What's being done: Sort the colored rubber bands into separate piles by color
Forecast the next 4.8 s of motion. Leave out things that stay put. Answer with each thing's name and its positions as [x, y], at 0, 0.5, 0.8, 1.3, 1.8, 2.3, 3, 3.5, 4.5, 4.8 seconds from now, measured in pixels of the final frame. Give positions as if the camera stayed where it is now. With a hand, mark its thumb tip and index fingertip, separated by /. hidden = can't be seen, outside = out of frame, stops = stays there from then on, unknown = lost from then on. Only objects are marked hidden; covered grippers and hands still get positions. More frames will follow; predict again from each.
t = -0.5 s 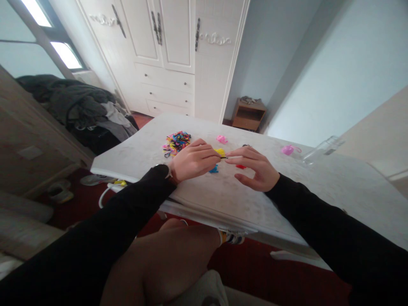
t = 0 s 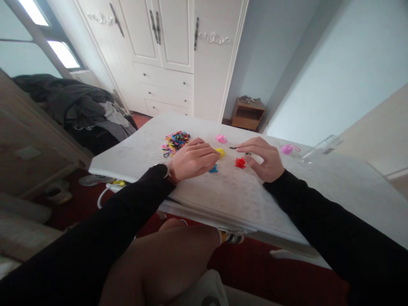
black rubber band: [233, 148] [250, 143] hidden hidden hidden hidden hidden hidden hidden hidden
black rubber band: hidden hidden hidden [191, 146] [190, 143] [191, 141] [215, 151] [216, 154] [250, 145] hidden
left hand: [217, 160]/[218, 162] [201, 141]/[202, 146] [179, 133]/[185, 131] [190, 149]/[192, 146] [187, 144]/[190, 144] [188, 141]/[189, 139] [212, 149]/[210, 150] [219, 154]/[213, 152] [212, 151]/[210, 150] [210, 153]/[212, 153]
right hand: [244, 156]/[235, 154] [256, 141]/[251, 146] [256, 142]/[251, 148] [256, 142]/[252, 148] [255, 142]/[250, 149] [255, 143]/[251, 150] [224, 170]/[215, 159] [224, 170]/[215, 159] [252, 146]/[252, 144] [251, 145]/[251, 144]

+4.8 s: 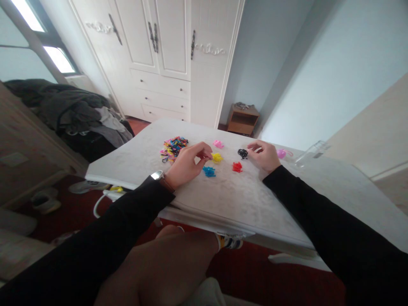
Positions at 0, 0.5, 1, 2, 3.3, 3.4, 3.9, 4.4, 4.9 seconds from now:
red rubber band: hidden hidden [210, 165] [210, 164] [227, 158] [236, 154] [241, 163] hidden hidden
left hand: [209, 158]/[211, 158] [207, 166]/[216, 168] [209, 166]/[217, 166] [210, 164]/[214, 165] [213, 161]/[214, 160] stops
right hand: [247, 150]/[247, 149] [249, 150]/[247, 150] [250, 150]/[247, 151] [249, 151]/[246, 152] [234, 162]/[229, 166] [243, 153]/[240, 161] [241, 157]/[243, 167] [234, 167]/[232, 161] [234, 170]/[234, 171]

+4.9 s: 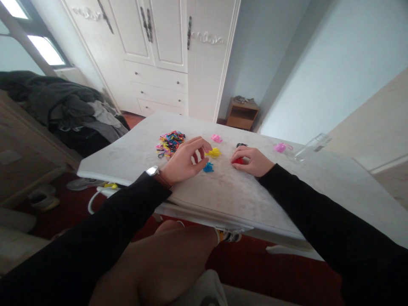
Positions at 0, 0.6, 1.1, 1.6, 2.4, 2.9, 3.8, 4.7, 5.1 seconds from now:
left hand: [206, 160]/[210, 156] [205, 157]/[210, 156] [168, 138]/[172, 133] [165, 144]/[166, 137] [164, 139]/[161, 132] [166, 146]/[167, 139] [164, 136]/[163, 132] [167, 137]/[165, 134] [171, 140]/[170, 140]
right hand: [232, 165]/[232, 165] [234, 161]/[232, 161] [235, 156]/[233, 158] [236, 156]/[233, 158] [234, 157]/[234, 160] stops

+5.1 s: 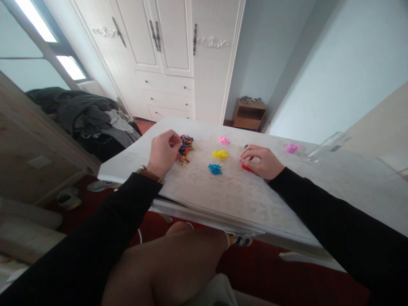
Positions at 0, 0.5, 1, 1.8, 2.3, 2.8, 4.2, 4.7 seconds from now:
black rubber band: hidden hidden hidden hidden [206, 153] [225, 162] [250, 152] hidden
left hand: [180, 144]/[180, 144] [178, 145]/[179, 144] [179, 144]/[181, 142] [174, 144]/[179, 143] [202, 151]/[204, 149] [219, 163]/[225, 162] [223, 159]/[211, 157] [227, 162]/[215, 158]
right hand: [243, 161]/[241, 164] [243, 161]/[241, 164] [242, 162]/[241, 164] [242, 162]/[241, 164] [239, 162]/[237, 164] [230, 178]/[219, 172] [244, 152]/[242, 153] [228, 177]/[217, 171]

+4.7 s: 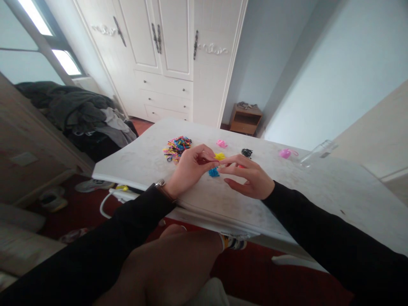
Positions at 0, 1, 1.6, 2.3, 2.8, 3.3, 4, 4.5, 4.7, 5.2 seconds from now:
pink rubber band: hidden [223, 162] [225, 155] [226, 148] hidden hidden hidden hidden hidden hidden
left hand: [225, 165]/[214, 161] [222, 163]/[213, 161] [213, 158]/[213, 161] [207, 157]/[208, 158] [170, 149]/[177, 146] [184, 157]/[185, 154] [176, 148]/[178, 147] [176, 149]/[178, 146] [174, 152]/[179, 148] [177, 158]/[181, 154]
right hand: [226, 179]/[216, 173] [231, 166]/[223, 165] [232, 165]/[224, 162] [229, 163]/[225, 153] [234, 163]/[230, 157] [234, 165]/[230, 161] [233, 166]/[230, 165] [234, 166]/[230, 167] stops

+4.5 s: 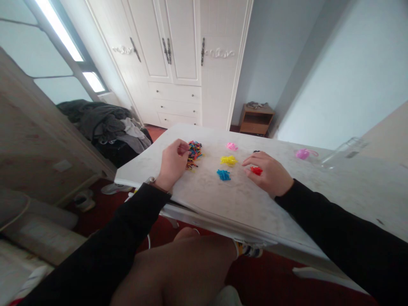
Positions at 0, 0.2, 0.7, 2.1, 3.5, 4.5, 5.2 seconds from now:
left hand: [187, 153]/[189, 151] [185, 156]/[190, 152] [188, 162]/[192, 158] [184, 152]/[183, 151] [196, 164]/[199, 163] [193, 162]/[200, 161] [194, 160]/[201, 160]

